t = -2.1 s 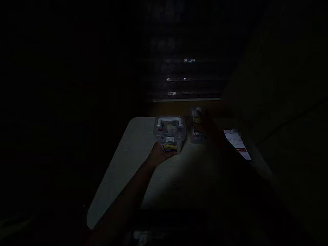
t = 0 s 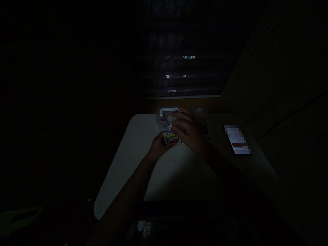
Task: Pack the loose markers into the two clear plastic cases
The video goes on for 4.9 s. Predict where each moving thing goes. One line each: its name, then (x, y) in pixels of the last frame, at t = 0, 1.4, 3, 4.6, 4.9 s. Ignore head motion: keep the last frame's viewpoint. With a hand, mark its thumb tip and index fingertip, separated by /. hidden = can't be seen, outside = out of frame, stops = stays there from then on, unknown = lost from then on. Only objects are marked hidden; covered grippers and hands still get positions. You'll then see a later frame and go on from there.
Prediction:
small clear plastic case: (171, 127) (173, 126) (174, 127) (152, 123) (157, 125)
left hand: (177, 143)/(170, 133) (176, 144)/(171, 134) (177, 144)/(172, 135) (154, 134)/(146, 124) (152, 134)/(148, 122)
right hand: (172, 126)/(172, 129) (175, 125)/(177, 108) (183, 103)/(184, 111) (202, 123)/(202, 114) (206, 122)/(206, 116)

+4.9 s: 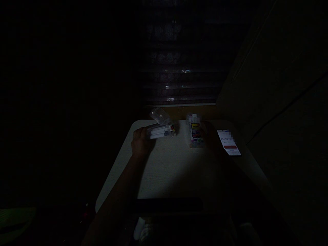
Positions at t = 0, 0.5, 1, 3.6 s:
small clear plastic case: (156, 130) (157, 129) (154, 128) (143, 123)
large clear plastic case: (195, 131) (195, 131) (195, 130) (212, 123)
clear lid with white handle: (193, 118) (193, 117) (194, 117) (212, 105)
bunch of white markers: (195, 133) (195, 133) (195, 132) (212, 127)
left hand: (152, 138)/(148, 128) (154, 136)/(152, 126) (152, 134)/(151, 125) (153, 134)/(141, 132)
right hand: (200, 127)/(200, 121) (201, 129)/(200, 125) (190, 135)/(195, 126) (203, 134)/(219, 121)

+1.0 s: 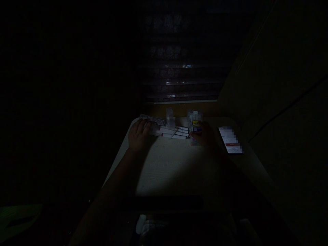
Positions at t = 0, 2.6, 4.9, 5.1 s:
small clear plastic case: (154, 125) (143, 120) (147, 121) (147, 121)
large clear plastic case: (196, 127) (213, 121) (205, 125) (206, 125)
clear lid with white handle: (195, 114) (214, 102) (213, 115) (214, 115)
bunch of white markers: (196, 129) (214, 124) (207, 128) (208, 128)
left hand: (152, 132)/(151, 122) (153, 132)/(141, 129) (136, 132)/(131, 131) (136, 131)/(131, 131)
right hand: (191, 132)/(196, 123) (205, 132)/(221, 119) (216, 126)/(216, 116) unknown

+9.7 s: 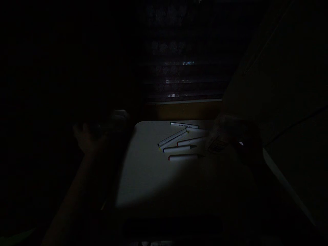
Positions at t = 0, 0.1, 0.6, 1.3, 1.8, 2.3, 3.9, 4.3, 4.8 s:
small clear plastic case: (109, 124) (113, 120) (137, 132) (142, 137) stops
clear lid with white handle: hidden (231, 123) (229, 122) (230, 122) (229, 121) hidden (133, 135) stops
white marker with yellow end: (174, 139) (174, 139) (174, 139) (174, 139) (174, 139) (174, 139) (174, 139) (170, 141) (166, 142)
white marker with dark end: (184, 125) (184, 125) (184, 125) (184, 125) (184, 125) (184, 125) (184, 125) (188, 126) (185, 132)
bunch of white markers: hidden (223, 136) (223, 136) (225, 137) (223, 135) hidden (221, 133) (222, 128) hidden
left hand: (110, 134)/(91, 124) (118, 132)/(97, 126) (140, 145)/(127, 141) (169, 143)/(165, 135) (168, 137)/(167, 131) (183, 144)/(177, 128) (134, 142)/(121, 133) (181, 134)/(180, 124) (191, 138)/(192, 131)

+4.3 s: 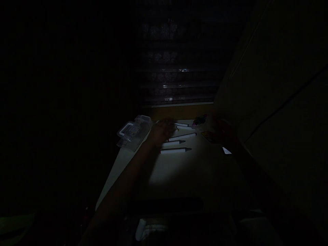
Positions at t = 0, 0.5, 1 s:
white marker with dark end: (178, 124) (176, 131) hidden
left hand: (171, 131)/(171, 123) (182, 136)/(183, 130) (173, 124)/(175, 122)

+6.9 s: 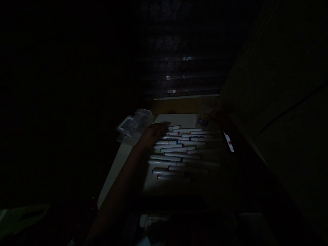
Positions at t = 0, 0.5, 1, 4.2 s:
left hand: (163, 131)/(169, 126) (160, 133)/(163, 131) (157, 133)/(160, 133) (160, 134)/(163, 133)

